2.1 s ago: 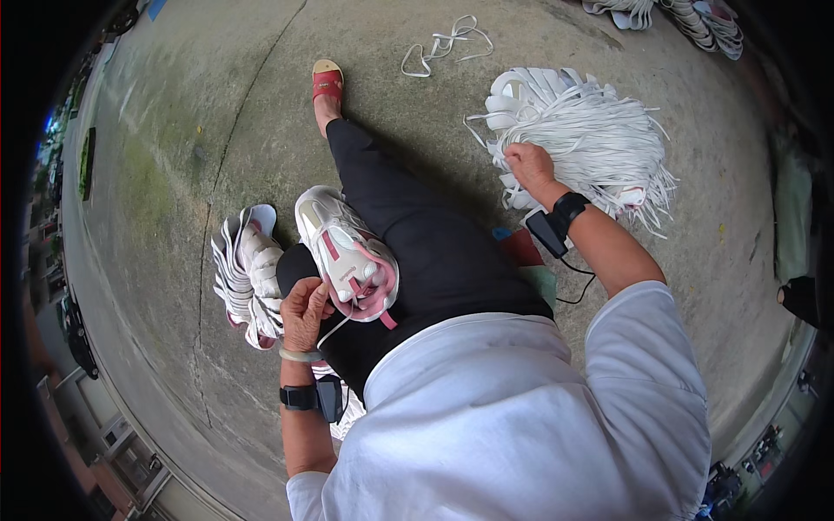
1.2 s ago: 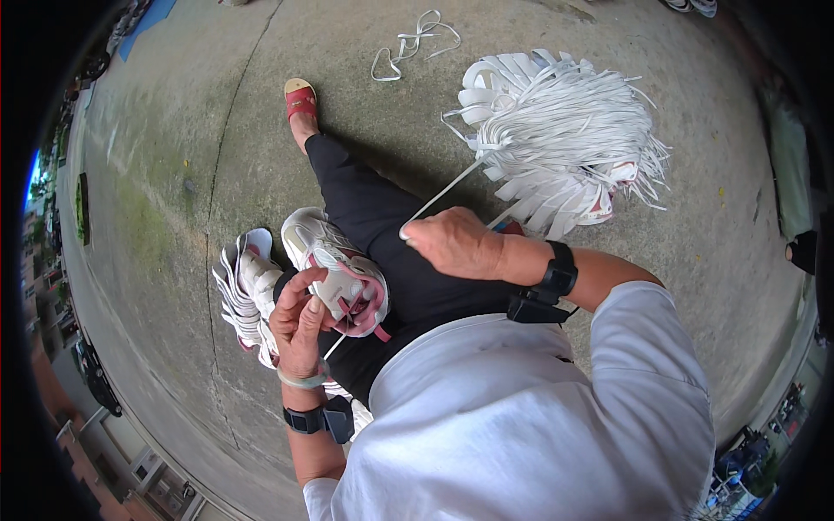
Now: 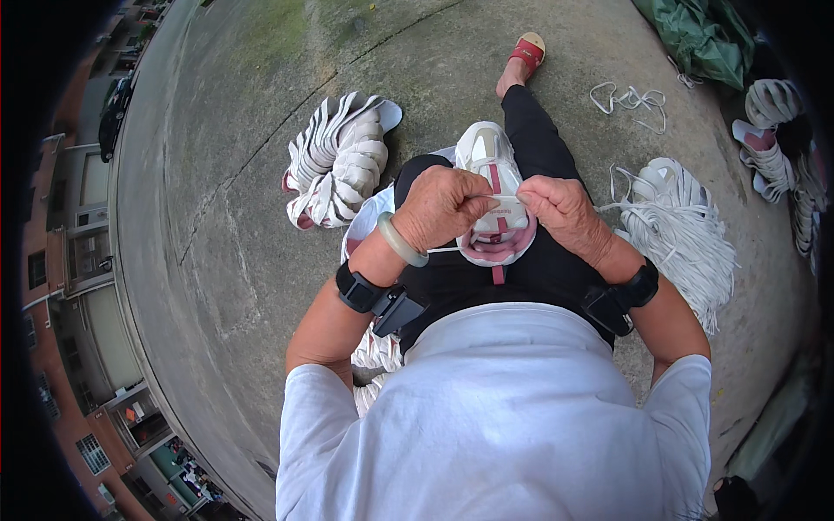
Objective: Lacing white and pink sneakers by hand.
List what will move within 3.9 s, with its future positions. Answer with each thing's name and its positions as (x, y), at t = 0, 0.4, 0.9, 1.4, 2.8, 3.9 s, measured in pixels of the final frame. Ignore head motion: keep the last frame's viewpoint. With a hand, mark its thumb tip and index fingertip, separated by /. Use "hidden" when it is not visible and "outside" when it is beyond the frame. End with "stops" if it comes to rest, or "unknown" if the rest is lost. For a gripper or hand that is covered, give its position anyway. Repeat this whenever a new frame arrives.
white shoelace: (508, 197) (540, 170) (516, 178) (506, 193) (497, 170) (500, 169)
left hand: (487, 205)/(487, 200) (463, 195)/(461, 199) (476, 205)/(468, 208) (475, 218)/(475, 220) (484, 182)/(470, 175) (492, 183)/(489, 173)
right hand: (524, 199)/(521, 196) (620, 148)/(629, 155) (503, 194)/(513, 165) (506, 215)/(515, 171) (513, 171)/(521, 172) (509, 174)/(512, 174)

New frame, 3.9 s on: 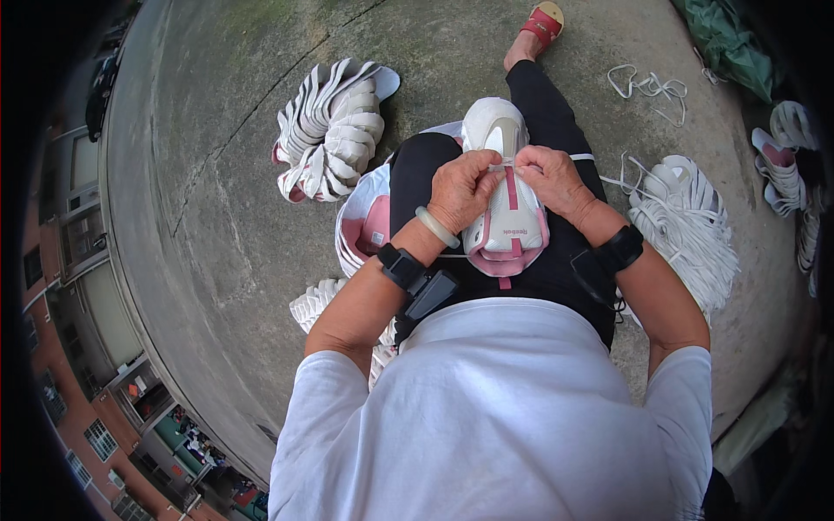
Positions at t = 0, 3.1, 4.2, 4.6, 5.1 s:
white and pink sneaker upper: (503, 189) (514, 176) (493, 191) (492, 192) (500, 186)
white shoelace: (508, 162) (485, 192) (510, 157) (505, 156) (497, 163)
left hand: (499, 178)/(496, 166) (77, 156)/(79, 161) (493, 200)/(505, 184) (491, 197)/(505, 184) (345, 173)/(345, 175)
right hand: (519, 168)/(521, 167) (811, 177)/(806, 190) (521, 160)/(520, 162) (517, 158)/(518, 157) (525, 168)/(532, 167)

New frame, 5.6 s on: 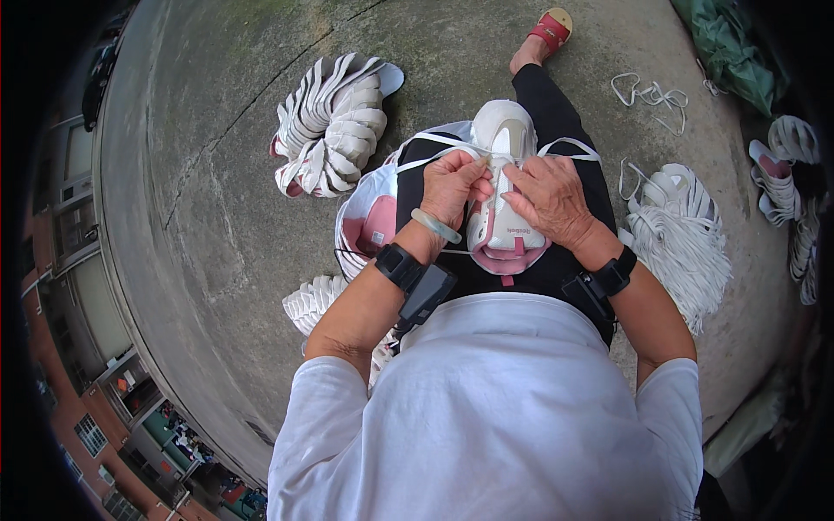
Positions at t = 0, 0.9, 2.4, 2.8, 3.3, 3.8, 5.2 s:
white shoelace: (498, 156) (500, 150) (497, 170) (496, 164) (514, 156) (513, 169) (521, 173)
left hand: (483, 161)/(484, 169) (495, 166)/(492, 147) (482, 183)/(499, 170) (486, 174)/(498, 156) (486, 186)/(494, 167) (499, 177)/(496, 147) (512, 180)/(489, 121)
right hand: (512, 198)/(512, 171) (510, 198)/(515, 161) (508, 184)/(504, 170) (507, 192)/(509, 187) (682, 316)/(684, 320) (515, 202)/(527, 149) (530, 191)/(537, 175)

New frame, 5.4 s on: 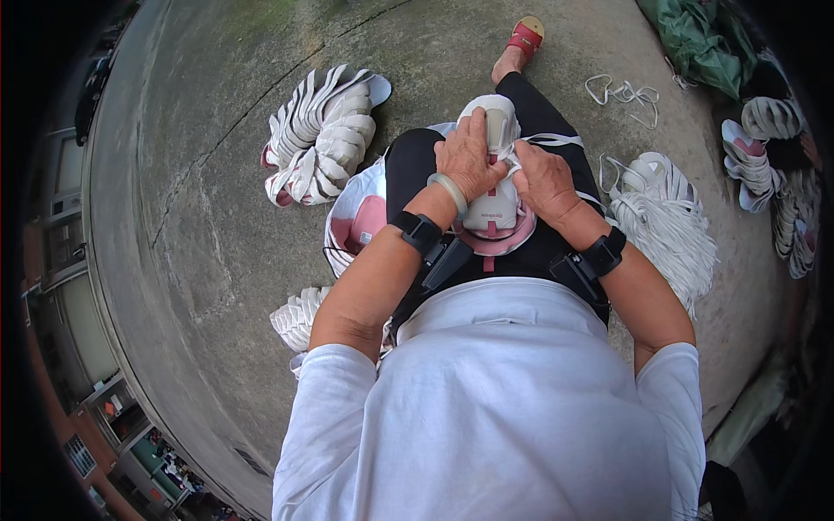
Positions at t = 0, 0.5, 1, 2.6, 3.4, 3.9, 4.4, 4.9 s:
white shoelace: (508, 156) (516, 155) (516, 149) (509, 145) (512, 133) (510, 134) (532, 110) (517, 133)
left hand: (501, 166)/(481, 112) (505, 163)/(506, 151) (503, 169)/(500, 161) (279, 45)/(298, 45) (510, 140)/(512, 122) (505, 139)/(509, 123) (500, 119)/(479, 90) (494, 118)/(475, 91)

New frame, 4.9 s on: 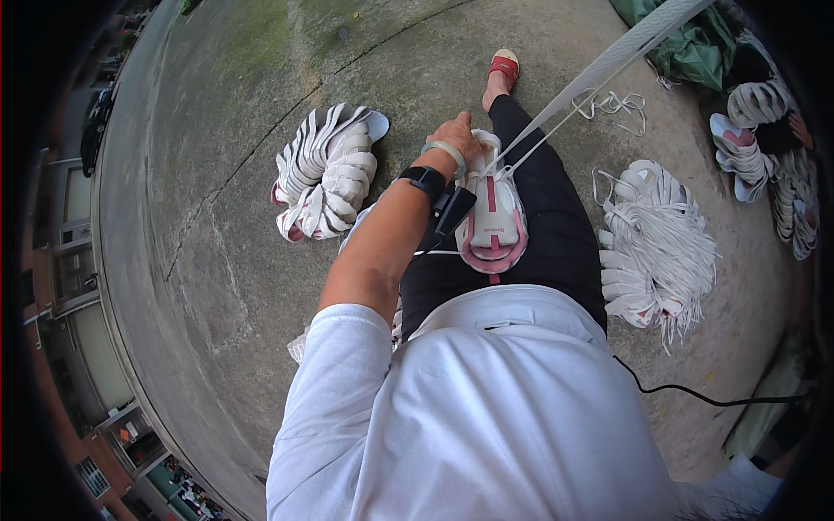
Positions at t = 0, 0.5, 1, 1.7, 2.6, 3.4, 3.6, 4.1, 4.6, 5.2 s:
white shoelace: (498, 169) (510, 212) (495, 184) (489, 181) (487, 184) stops
left hand: (486, 149)/(466, 123) (554, 251)/(542, 263) (539, 243)/(522, 260) (550, 241)/(529, 260) (559, 239)/(544, 261) (574, 285)/(558, 280) (569, 277)/(566, 268) (537, 254)/(532, 238) (334, 212)/(339, 217) (454, 215)/(459, 205)
right hand: (638, 40)/(633, 46) (650, 41)/(649, 43) (504, 172)/(509, 170) (491, 149)/(495, 154) (476, 167)/(479, 156) (497, 218)/(488, 189) (483, 211)/(481, 183) (541, 235)/(545, 227) (653, 219)/(649, 218) (532, 203)/(531, 202)

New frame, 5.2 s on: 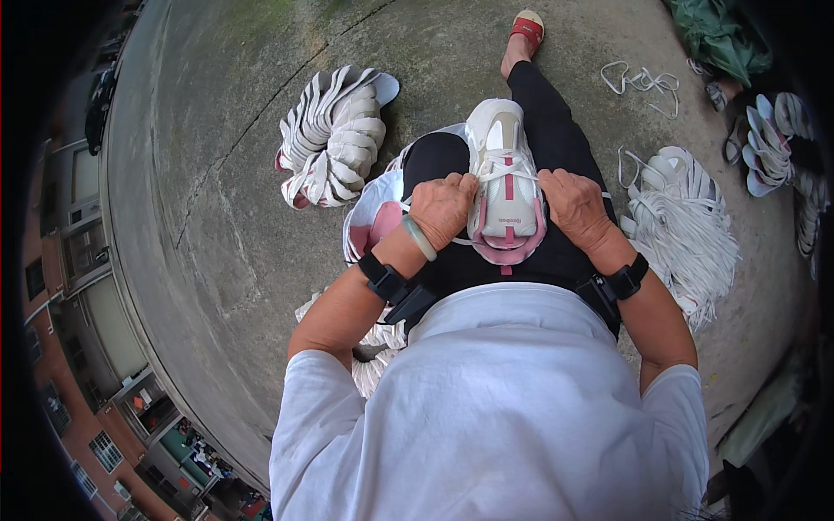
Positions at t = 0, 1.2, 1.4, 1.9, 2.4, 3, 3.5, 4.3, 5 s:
white shoelace: (506, 168) (503, 164) (503, 170) (502, 159) (505, 162) (504, 161) (493, 155) stops
left hand: (463, 195)/(470, 184) (182, 246)/(186, 255) (315, 218)/(314, 237) (472, 154)/(475, 161) (456, 159)/(467, 164) (462, 156)/(466, 157) (475, 163)/(475, 164) (479, 162)/(474, 169) (500, 188)/(487, 158)

